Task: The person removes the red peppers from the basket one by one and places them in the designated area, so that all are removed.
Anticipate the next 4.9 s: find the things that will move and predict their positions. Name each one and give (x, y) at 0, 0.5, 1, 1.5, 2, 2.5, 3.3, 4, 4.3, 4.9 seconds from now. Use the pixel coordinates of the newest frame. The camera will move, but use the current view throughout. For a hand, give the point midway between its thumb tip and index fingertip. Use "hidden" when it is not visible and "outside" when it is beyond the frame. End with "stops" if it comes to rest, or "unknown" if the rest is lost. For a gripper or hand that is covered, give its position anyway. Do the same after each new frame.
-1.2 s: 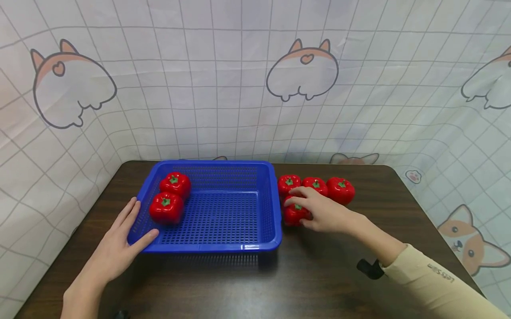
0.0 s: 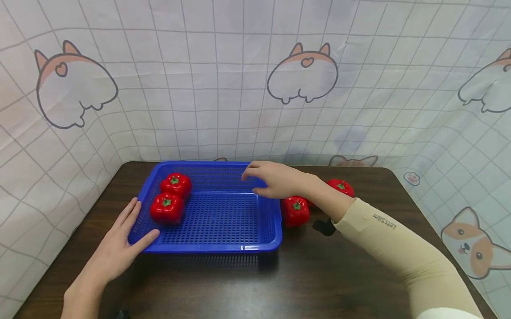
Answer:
red bell pepper: (167, 208) (167, 208) (167, 208) (167, 208) (167, 210) (172, 211) (191, 215) (210, 208) (215, 206) (238, 197)
right hand: (249, 186) (216, 193) (188, 204) (172, 208) (170, 214) (171, 216) (187, 215) (205, 207) (211, 205) (234, 197)

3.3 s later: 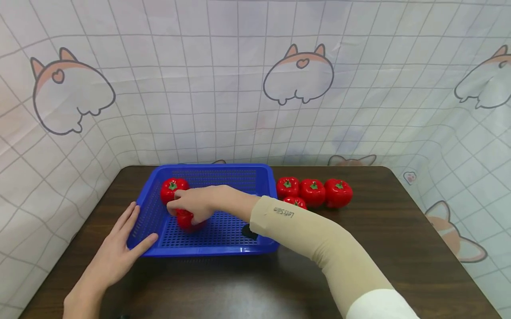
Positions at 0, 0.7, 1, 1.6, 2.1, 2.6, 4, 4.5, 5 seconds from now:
red bell pepper: (189, 217) (208, 210) (212, 208) (235, 199) (257, 190) (280, 188) (327, 206) (325, 214) (323, 215)
right hand: (185, 218) (203, 210) (209, 207) (231, 199) (253, 190) (275, 190) (321, 207) (319, 214) (317, 218)

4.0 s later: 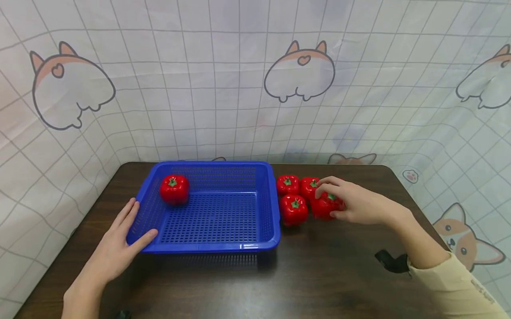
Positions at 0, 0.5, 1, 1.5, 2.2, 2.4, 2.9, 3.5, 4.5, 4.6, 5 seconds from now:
right hand: (320, 205) (319, 213) (317, 216) (315, 214) (304, 198) (296, 195) (283, 186) (257, 181) (211, 185) (207, 185) (195, 187)

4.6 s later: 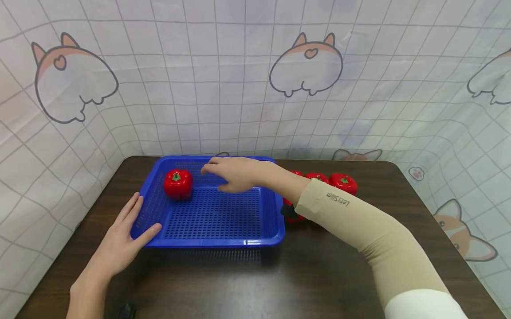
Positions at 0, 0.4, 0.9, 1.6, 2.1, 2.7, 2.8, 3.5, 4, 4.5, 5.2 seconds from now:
red bell pepper: (178, 184) (178, 184) (178, 184) (177, 185) (181, 188) (187, 191) (189, 191) (208, 191) (223, 185) (239, 179) (264, 174)
right hand: (212, 182) (199, 183) (189, 188) (182, 188) (180, 191) (185, 193) (187, 193) (203, 192) (219, 186) (235, 180) (260, 175)

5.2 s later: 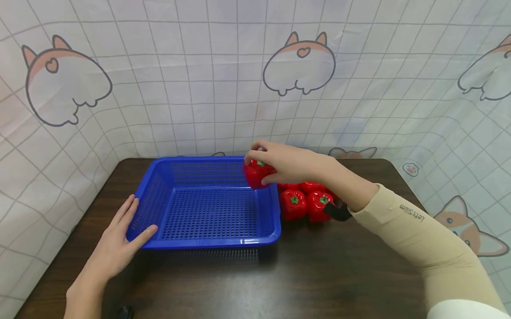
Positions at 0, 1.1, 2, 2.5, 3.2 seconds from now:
red bell pepper: (259, 173) (311, 176) (349, 182) (357, 194) (352, 205)
right hand: (254, 175) (304, 177) (341, 183) (349, 194) (344, 206)

